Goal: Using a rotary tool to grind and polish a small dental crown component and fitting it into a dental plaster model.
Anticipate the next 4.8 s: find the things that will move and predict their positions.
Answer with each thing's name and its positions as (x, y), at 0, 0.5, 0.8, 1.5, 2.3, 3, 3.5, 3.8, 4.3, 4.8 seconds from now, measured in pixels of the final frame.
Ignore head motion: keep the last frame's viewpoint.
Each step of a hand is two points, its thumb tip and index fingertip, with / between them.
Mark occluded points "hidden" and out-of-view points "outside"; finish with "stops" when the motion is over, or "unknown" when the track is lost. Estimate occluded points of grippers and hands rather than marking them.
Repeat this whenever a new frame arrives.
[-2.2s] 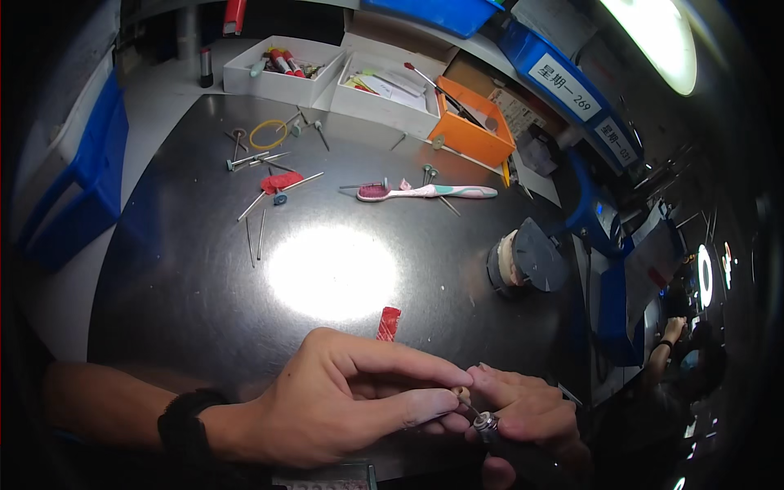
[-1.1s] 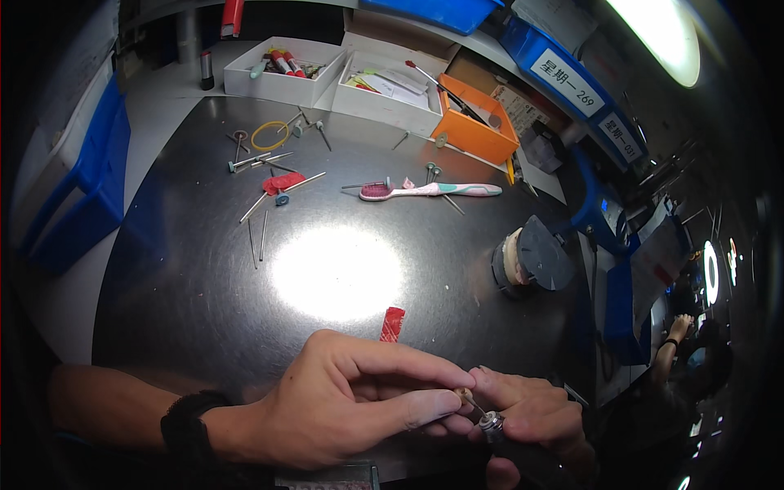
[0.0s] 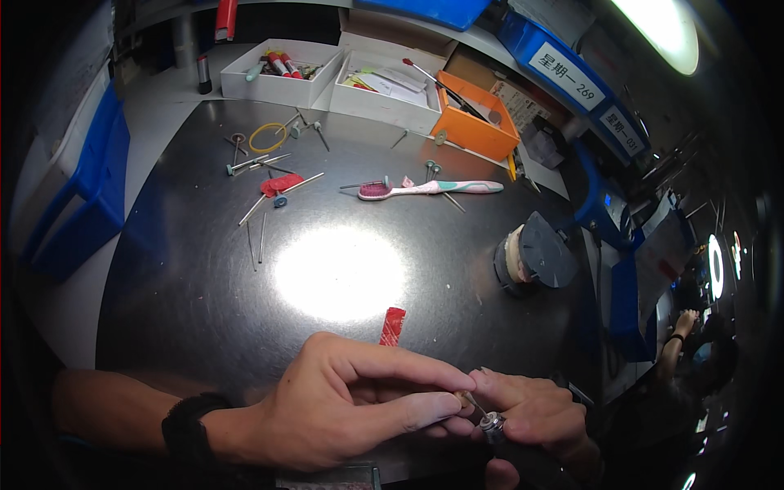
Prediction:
small dental crown: (464, 401) (463, 400) (463, 398) (461, 399) hidden hidden hidden (427, 363) (427, 367) (425, 371)
rotary grinding handpiece: (529, 459) (527, 461) (526, 462) (527, 459) (606, 324) (597, 292) (587, 265) stops
articulator with dental plaster models: (534, 255) (534, 255) (534, 255) (534, 255) (534, 255) (543, 259) (620, 360) (633, 343) (576, 359) (568, 361)
left hand: (442, 407)/(471, 385) (441, 408)/(471, 384) (442, 407)/(470, 384) (440, 407)/(467, 383) (461, 397)/(471, 390) (436, 395)/(449, 380) (419, 381)/(426, 349) (402, 380)/(421, 362) (392, 374)/(429, 370) (395, 380)/(425, 368)
right hand: (484, 471)/(518, 428) (489, 467)/(513, 431) (485, 465)/(509, 431) (489, 465)/(512, 428) (601, 294)/(600, 280) (536, 287)/(544, 228) (624, 356)/(533, 257) (636, 378)/(524, 277) (606, 447)/(532, 284) (599, 460)/(533, 281)

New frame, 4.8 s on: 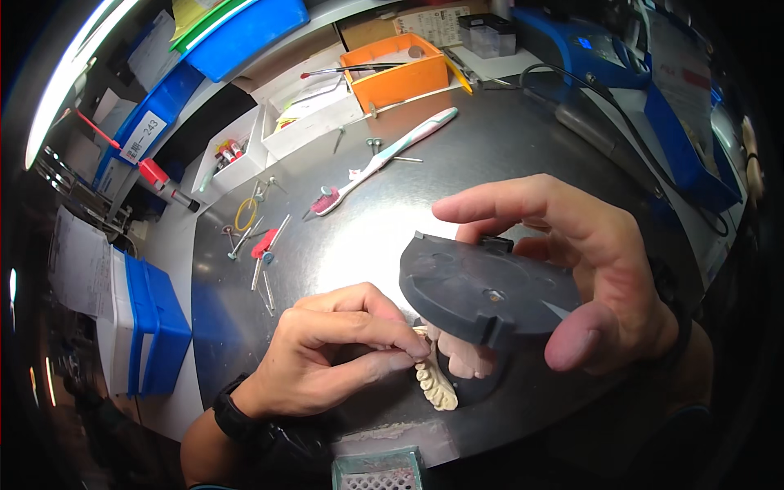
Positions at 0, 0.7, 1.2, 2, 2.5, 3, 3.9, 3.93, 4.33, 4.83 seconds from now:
articulator with dental plaster models: (475, 316) (469, 321) (469, 332) (430, 292) (445, 304) (397, 332) (408, 354) (407, 355) (410, 355) (417, 354)
left hand: (402, 363)/(421, 344) (396, 361)/(425, 346) (410, 355)/(421, 312) (427, 420)/(378, 278) (412, 445)/(393, 301) (386, 487)/(372, 282) (402, 461)/(320, 300) (402, 461)/(319, 301) (402, 451)/(317, 309) (404, 420)/(327, 291)
right hand: (582, 475)/(458, 207) (573, 487)/(458, 206) (582, 464)/(454, 198) (629, 123)/(498, 165) (611, 234)/(460, 199) (553, 418)/(434, 237) (434, 473)/(382, 469) (439, 465)/(384, 465) (496, 451)/(434, 380) (506, 426)/(452, 300)

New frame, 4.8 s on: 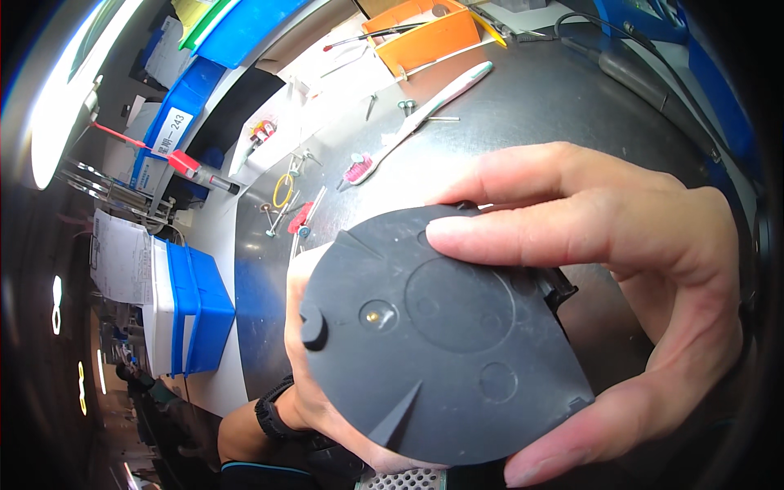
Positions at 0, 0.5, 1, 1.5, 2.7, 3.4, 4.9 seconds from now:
articulator with dental plaster models: (443, 337) (459, 342) (462, 342) (476, 290) (458, 336) (461, 337) (474, 349)
red articulating paper strip: hidden hidden hidden (344, 265) hidden hidden (452, 256)
left hand: (437, 404)/(341, 265) (459, 451)/(384, 265) (468, 446)/(388, 244) (392, 295)/(377, 226) (429, 282)/(443, 259) (422, 284)/(428, 264) (424, 290)/(432, 241)
right hand: (534, 433)/(475, 277) (535, 455)/(453, 261) (540, 464)/(469, 253) (569, 355)/(520, 125) (512, 432)/(453, 310) (514, 413)/(453, 301) (498, 371)/(444, 313)

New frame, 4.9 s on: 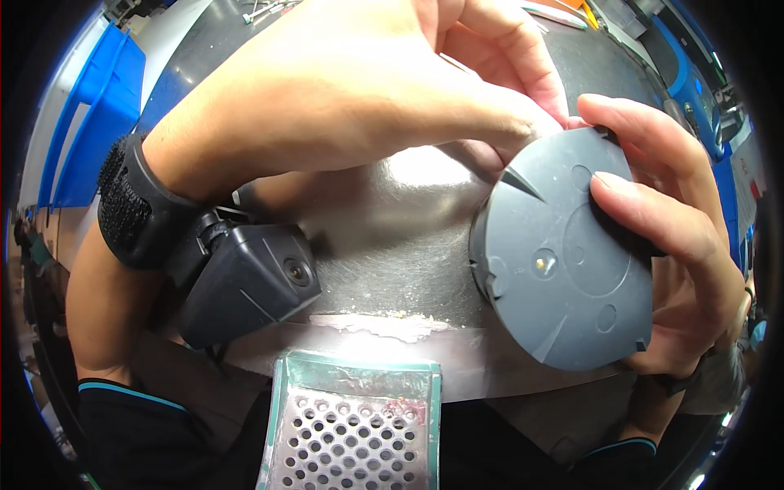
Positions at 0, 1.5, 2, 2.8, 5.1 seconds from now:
articulator with dental plaster models: (564, 249) (598, 173) (601, 185) (574, 228) (602, 180)
left hand: (518, 139)/(511, 102) (532, 319)/(612, 59) (545, 281)/(633, 91) (533, 260)/(582, 116) (533, 223)/(595, 107)
right hand: (549, 295)/(587, 174) (702, 256)/(628, 97) (711, 252)/(640, 108) (571, 307)/(608, 174) (578, 304)/(613, 166)

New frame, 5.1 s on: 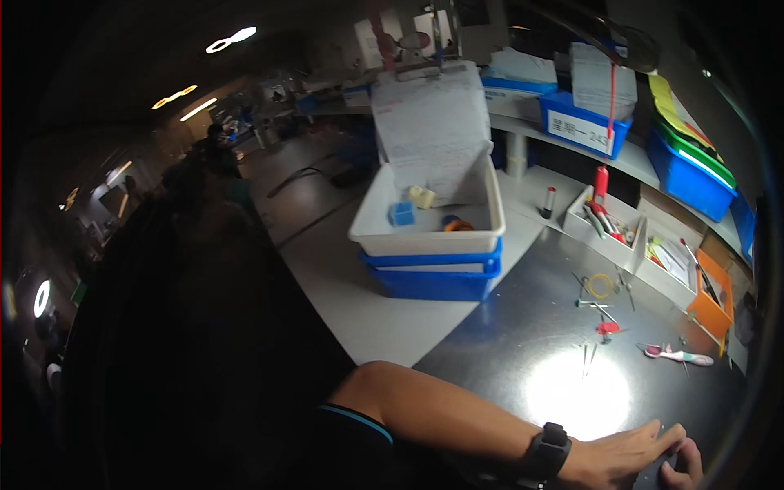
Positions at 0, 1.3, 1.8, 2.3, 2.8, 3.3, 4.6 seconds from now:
small dental crown: hidden hidden (655, 454) (647, 417) (651, 418) (640, 463) (644, 467)
articulator with dental plaster models: (662, 463) (659, 476) (659, 476) (659, 447) (653, 448) (672, 425) (672, 425)
left hand: (624, 477)/(678, 431) outside/(677, 429) (632, 483)/(666, 430) (628, 427)/(645, 412) (647, 420)/(646, 414) (636, 464)/(642, 453) (638, 463)/(650, 462)
right hand: outside/(664, 460) outside/(699, 446) unknown

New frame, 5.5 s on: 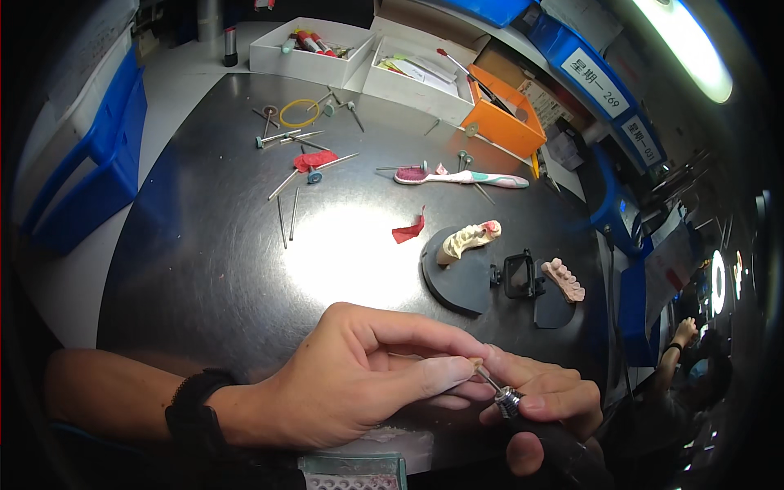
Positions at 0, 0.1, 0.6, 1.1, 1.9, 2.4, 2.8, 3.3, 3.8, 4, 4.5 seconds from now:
small dental crown: (475, 365) (474, 364) (475, 367) (477, 368) (473, 367) (474, 363) (470, 372) (470, 378) (471, 380) (470, 379) hidden
rotary grinding handpiece: (554, 439) (554, 439) (555, 440) (559, 442) (567, 433) (573, 435) (575, 423) (568, 424) (571, 426) (566, 430) (565, 430)
left hand: (465, 364)/(488, 354) (464, 365)/(488, 355) (464, 369)/(488, 359) (464, 370)/(488, 359) (459, 368)/(486, 357) (458, 373)/(480, 354) (455, 374)/(482, 357) (454, 379)/(484, 367) stops
right hand: (503, 453)/(536, 401) (502, 454)/(535, 402) (506, 457)/(536, 405) (509, 461)/(537, 406) (520, 451)/(540, 394) (534, 452)/(553, 393) (547, 435)/(546, 384) (533, 448)/(534, 394) (536, 449)/(540, 392) (526, 449)/(533, 397) (522, 452)/(531, 399)

